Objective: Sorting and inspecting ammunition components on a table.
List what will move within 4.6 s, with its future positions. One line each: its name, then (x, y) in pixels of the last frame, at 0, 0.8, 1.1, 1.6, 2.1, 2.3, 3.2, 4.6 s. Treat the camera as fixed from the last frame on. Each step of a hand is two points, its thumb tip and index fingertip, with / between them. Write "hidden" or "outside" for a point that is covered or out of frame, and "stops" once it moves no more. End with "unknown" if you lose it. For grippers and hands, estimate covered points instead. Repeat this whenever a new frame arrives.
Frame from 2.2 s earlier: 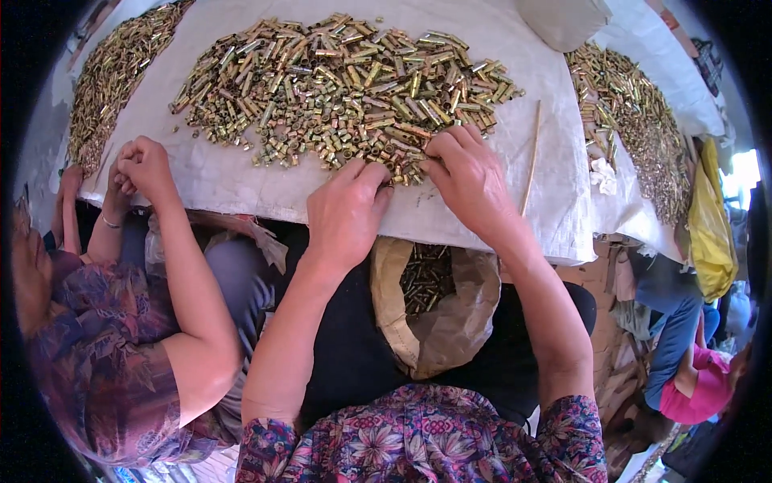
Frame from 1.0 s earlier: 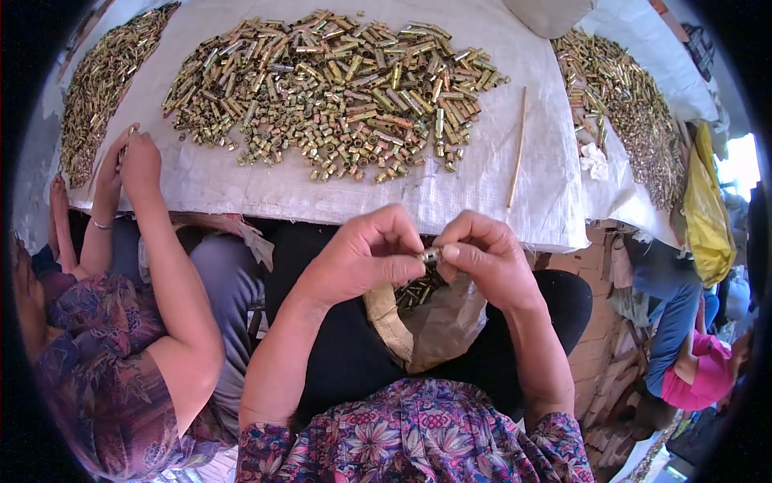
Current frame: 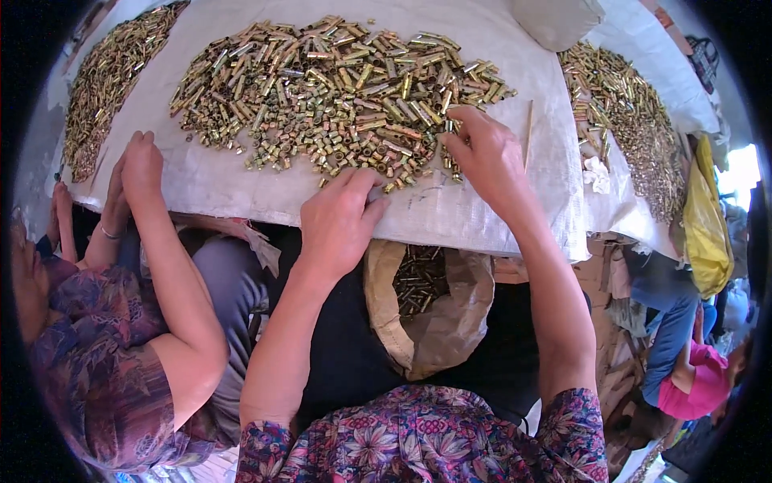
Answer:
brass-colored metal sleeve: (452, 126) (451, 219) (442, 235) (440, 250) (439, 286) (443, 286) hidden hidden
small brass-colored plug: hidden (417, 228) (423, 240) (424, 253) hidden hidden hidden hidden
brass-colored metal sleeve: hidden hidden hidden hidden hidden hidden (421, 130) (449, 261)
left hand: (384, 202)/(376, 188) (416, 237)/(414, 227) (425, 247)/(418, 233) (421, 259)/(415, 251) (433, 292)/(421, 282) (425, 273)/(417, 262) (401, 191)/(398, 182) (439, 258)/(434, 251)
right hand: (450, 135)/(459, 118) (473, 214)/(470, 211) (462, 231)/(461, 228) (462, 239)/(458, 242) (453, 271)/(449, 273) (463, 275)/(460, 274) (432, 144)/(424, 123) (471, 249)/(465, 251)

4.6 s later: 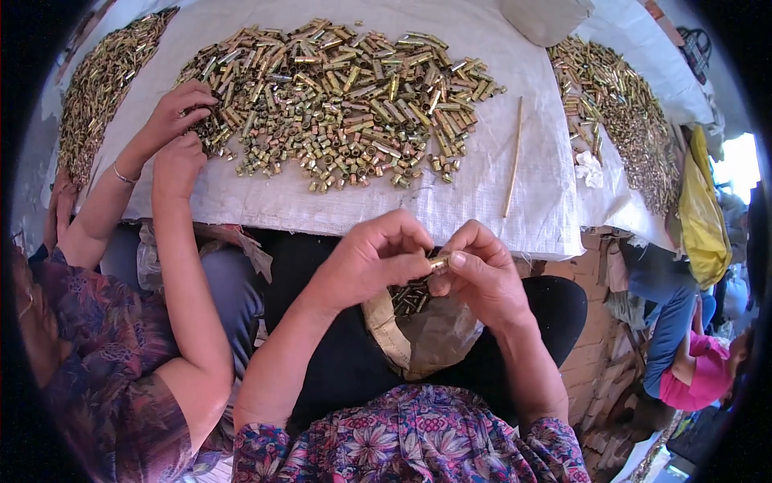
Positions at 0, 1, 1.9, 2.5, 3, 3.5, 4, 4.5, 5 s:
brass-colored metal sleeve: hidden hidden (458, 212) (439, 242) (435, 253) (439, 288) hidden hidden hidden
small brass-colored plug: hidden hidden (390, 174) (424, 244) (422, 254) hidden hidden hidden hidden
left hand: (428, 259)/(424, 252) (404, 182)/(387, 177) (389, 182)/(380, 174) (414, 242)/(416, 236) (412, 251)/(415, 248) (430, 298)/(428, 283) (411, 202)/(401, 189) (417, 175)/(396, 167) (394, 187)/(395, 183)
right hand: (460, 248)/(455, 251) (414, 117)/(414, 104) (476, 209)/(476, 205) (461, 236)/(458, 236) (459, 243)/(453, 247) (456, 271)/(452, 276) (468, 239)/(465, 238) (444, 123)/(446, 117) (440, 152)/(444, 146)

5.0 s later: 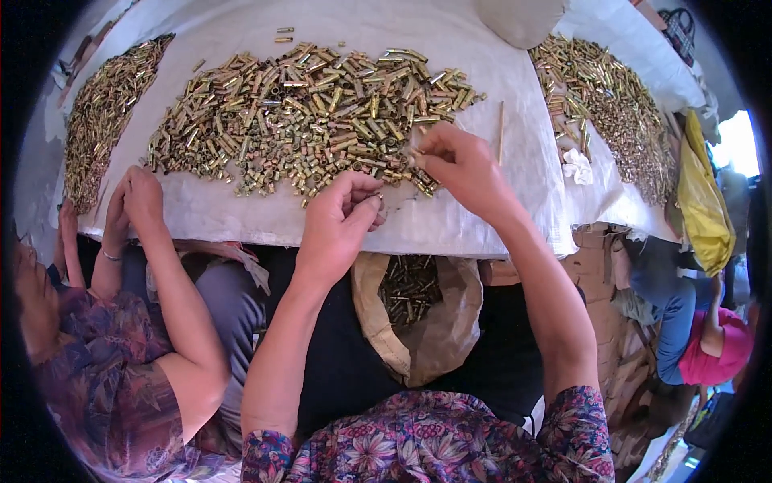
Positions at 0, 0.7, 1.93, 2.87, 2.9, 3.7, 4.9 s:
brass-colored metal sleeve: (414, 157) (424, 235) hidden hidden hidden hidden hidden
brass-colored metal sleeve: hidden hidden hidden (433, 217) (433, 217) (431, 282) hidden
left hand: (377, 200)/(379, 196) (409, 229)/(406, 233) (402, 198)/(403, 181) (415, 215)/(415, 212) (415, 217)/(415, 214) (420, 280)/(419, 271) (389, 174)/(394, 162)
right hand: (421, 163)/(424, 156) (434, 238)/(430, 232) (443, 215)/(442, 209) (453, 221)/(449, 216) (454, 223)/(449, 217) (447, 272)/(441, 273) (421, 148)/(427, 138)

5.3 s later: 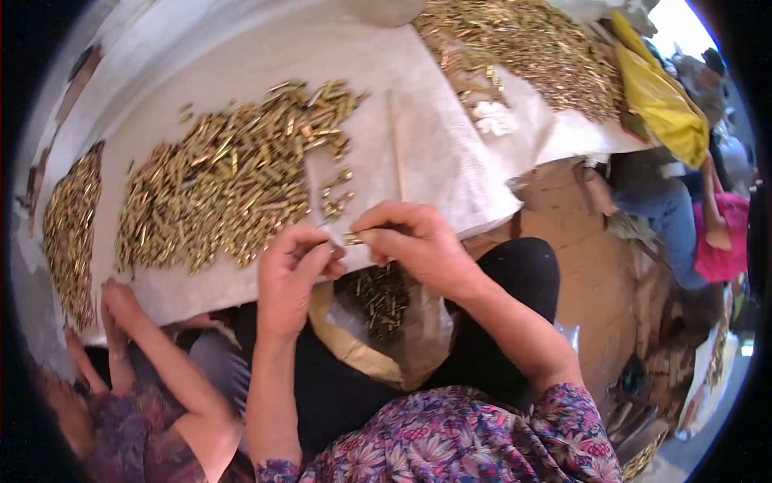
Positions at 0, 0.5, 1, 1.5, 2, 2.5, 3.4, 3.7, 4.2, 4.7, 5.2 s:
brass-colored metal sleeve: (355, 239) (350, 266) (355, 285) (362, 328) hidden hidden hidden hidden hidden hidden hidden
brass-colored metal sleeve: hidden hidden hidden hidden hidden (332, 167) (339, 252) (342, 258) (343, 262) (357, 263) (350, 259)
small brass-colored plug: hidden hidden hidden hidden hidden (318, 221) (323, 255) (325, 260) (328, 265) stops
left hand: (323, 247)/(327, 239) (330, 270)/(332, 263) (346, 295)/(342, 281) (339, 301)/(345, 289) (328, 220)/(318, 210) (319, 231)/(310, 229) (319, 259)/(322, 251) (321, 263)/(322, 258) (320, 265)/(325, 267) (319, 265)/(323, 264) (325, 277)/(328, 265)
right hand: (368, 238)/(357, 233) (363, 262)/(354, 260) (368, 277)/(364, 276) (372, 315)/(369, 314) (338, 145)/(339, 139) (345, 169)/(342, 161) (359, 252)/(351, 245) (362, 255)/(355, 249) (362, 257)/(357, 254) stops

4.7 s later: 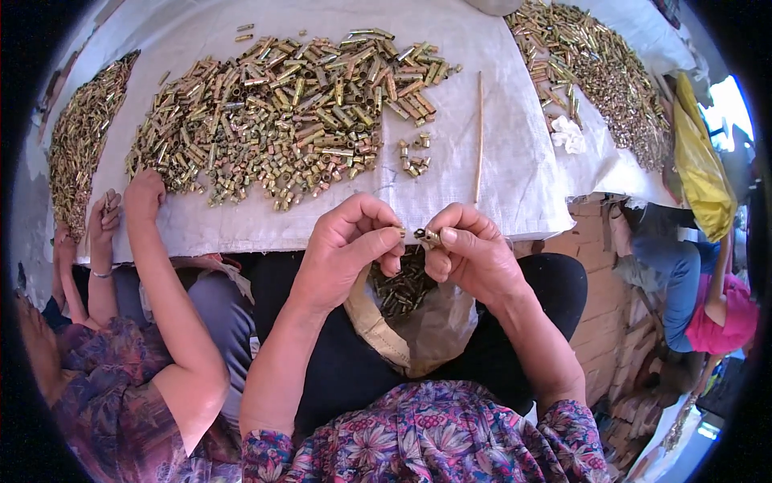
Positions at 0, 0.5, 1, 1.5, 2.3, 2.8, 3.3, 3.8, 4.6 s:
brass-colored metal sleeve: (427, 235) (416, 229) (407, 229) (407, 235) (410, 242) (407, 242) (404, 270) hidden hidden
small brass-colored plug: (402, 232) (394, 234) (388, 235) (385, 245) (390, 252) hidden hidden hidden hidden
left hand: (391, 227)/(393, 227) (392, 242)/(398, 230) (379, 233)/(387, 227) (377, 243)/(386, 241) (382, 248)/(389, 242) (387, 247)/(387, 242) (396, 274)/(390, 263) (390, 270)/(389, 248) (394, 45)/(389, 43)
right hand: (442, 230)/(431, 231) (433, 227)/(423, 229) (417, 244)/(409, 239) (417, 242)/(414, 237) (418, 241)/(416, 240) (420, 251)/(415, 241) (410, 275)/(406, 269) (439, 203)/(436, 182) (413, 42)/(410, 46)

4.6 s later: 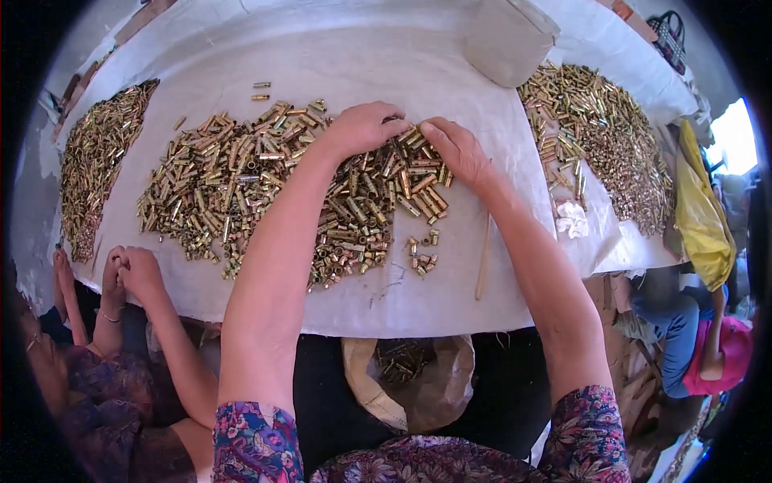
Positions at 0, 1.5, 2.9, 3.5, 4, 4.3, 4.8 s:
brass-colored metal sleeve: hidden hidden (461, 166) (463, 309) (466, 304) (458, 311) (454, 319)
bunch of brass-colored sleeves: (408, 163) (417, 235) stops
left hand: (407, 125)/(401, 119) (415, 214)/(411, 194) (379, 300)/(371, 291) (395, 307)/(383, 292) (389, 298)/(379, 290) (382, 294)/(373, 284) (380, 307)/(365, 295)
right hand: (426, 125)/(423, 126) (363, 136)/(359, 122) (466, 176)/(471, 169) (468, 314)/(473, 305) (472, 311)/(472, 304) (465, 318)/(465, 313) (462, 326)/(464, 320)

